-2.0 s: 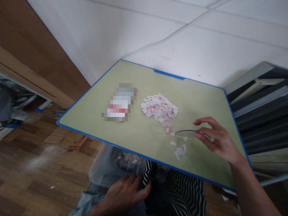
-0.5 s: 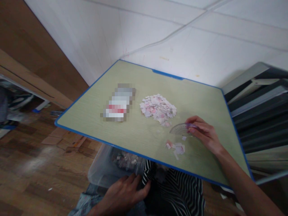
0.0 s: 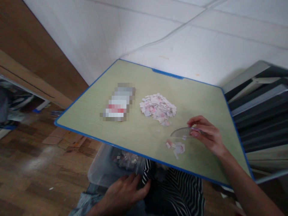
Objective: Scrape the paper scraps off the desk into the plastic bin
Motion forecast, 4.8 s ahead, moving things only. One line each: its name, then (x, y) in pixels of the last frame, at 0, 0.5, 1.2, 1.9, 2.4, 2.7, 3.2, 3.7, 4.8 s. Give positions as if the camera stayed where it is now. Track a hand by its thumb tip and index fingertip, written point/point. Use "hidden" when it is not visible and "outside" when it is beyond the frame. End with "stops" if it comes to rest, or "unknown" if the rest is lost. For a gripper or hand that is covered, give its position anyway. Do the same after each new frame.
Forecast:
clear plastic protractor: (183, 133) (185, 136) (187, 143) (181, 133) (182, 134) (181, 132) (180, 131) (184, 131) (178, 128)
small cluster of pink paper scraps: (169, 144) (169, 144) (169, 144) (165, 133) (164, 133) (164, 133) (163, 130) stops
right hand: (191, 132)/(190, 135) (191, 135)/(191, 139) (192, 140)/(192, 145) (187, 134)/(185, 136) (189, 133)/(187, 137) (188, 132)/(186, 135) (187, 132)/(186, 134) (191, 131)/(190, 133) (186, 128)/(183, 131)

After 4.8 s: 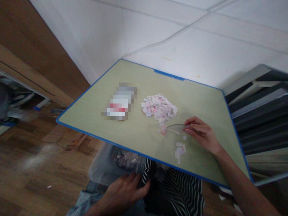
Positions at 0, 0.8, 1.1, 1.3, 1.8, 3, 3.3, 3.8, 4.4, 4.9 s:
clear plastic protractor: (179, 128) (176, 137) (176, 136) (176, 134) (177, 127) (177, 134) (177, 130) (181, 127) (188, 125) (181, 125)
small cluster of pink paper scraps: (163, 130) (160, 139) (160, 140) (159, 142) stops
right hand: (186, 129)/(183, 132) (183, 136)/(180, 137) (183, 136)/(180, 137) (183, 136)/(180, 136) (183, 129)/(180, 129) (184, 133)/(182, 136) (185, 131)/(182, 133) (187, 129)/(186, 130) (196, 127)/(192, 128) (188, 125)/(185, 127)

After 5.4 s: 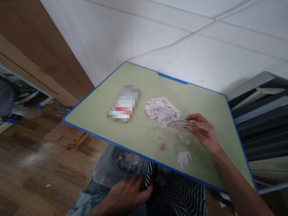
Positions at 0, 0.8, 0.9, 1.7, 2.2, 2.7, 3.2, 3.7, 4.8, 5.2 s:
clear plastic protractor: (180, 125) (183, 130) (184, 129) (185, 128) (185, 129) (185, 129) (186, 128) (182, 132) (197, 132) (186, 133)
right hand: (188, 126)/(185, 129) (188, 130)/(188, 132) (189, 130)/(189, 132) (190, 129)/(190, 132) (191, 129)/(192, 132) (190, 129)/(190, 132) (191, 128)/(191, 132) (188, 132)/(188, 134) (203, 131)/(202, 134) (192, 134)/(192, 138)

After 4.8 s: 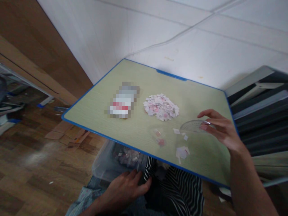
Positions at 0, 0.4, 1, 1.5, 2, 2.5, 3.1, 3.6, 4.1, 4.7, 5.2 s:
clear plastic protractor: (194, 127) (184, 128) (183, 155) (184, 162) (197, 143) (166, 130) (180, 130) (171, 128) (154, 123) (165, 128) (146, 133)
small cluster of white paper scraps: (182, 153) (182, 153) (179, 162) (180, 174) hidden hidden hidden hidden hidden hidden hidden
small cluster of pink paper scraps: (161, 140) (161, 140) (161, 140) (161, 140) (161, 140) (159, 141) (152, 144) (152, 144) (152, 144) (152, 144) (142, 145)
right hand: (200, 126)/(200, 129) (190, 129)/(190, 133) (191, 156)/(193, 163) (193, 166)/(191, 170) (201, 148)/(200, 154) (169, 134)/(173, 146) (185, 133)/(186, 143) (175, 131)/(179, 140) (159, 125)/(163, 133) (167, 132)/(168, 141) (149, 135)/(153, 147)

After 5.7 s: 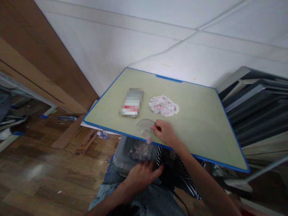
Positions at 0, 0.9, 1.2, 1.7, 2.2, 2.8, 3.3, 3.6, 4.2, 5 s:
clear plastic protractor: (147, 127) (143, 133) (143, 133) (142, 132) (143, 134) (185, 106) (176, 115) (174, 119) (178, 115) (183, 112)
small cluster of pink paper scraps: (149, 140) (141, 139) (140, 139) (137, 141) hidden hidden hidden hidden hidden hidden
right hand: (152, 127)/(157, 132) (149, 133)/(155, 137) (148, 133)/(153, 137) (148, 134)/(153, 138) (147, 136)/(152, 139) (189, 105)/(185, 111) (182, 115)/(183, 121) (180, 117)/(180, 122) (184, 114)/(187, 121) (188, 111)/(189, 118)

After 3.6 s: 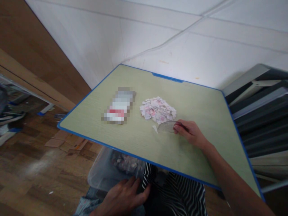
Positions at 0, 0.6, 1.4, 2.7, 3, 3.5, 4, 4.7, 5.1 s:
clear plastic protractor: (168, 127) (174, 122) (180, 120) (180, 121) (180, 121) (177, 119) (181, 118) (177, 120) (180, 121)
right hand: (175, 125)/(176, 131) (181, 122)/(184, 130) (186, 119)/(187, 126) (185, 119)/(188, 128) (185, 119)/(187, 126) (183, 120)/(185, 126) (188, 118)/(189, 126) (183, 120)/(186, 126) (185, 119)/(187, 126)

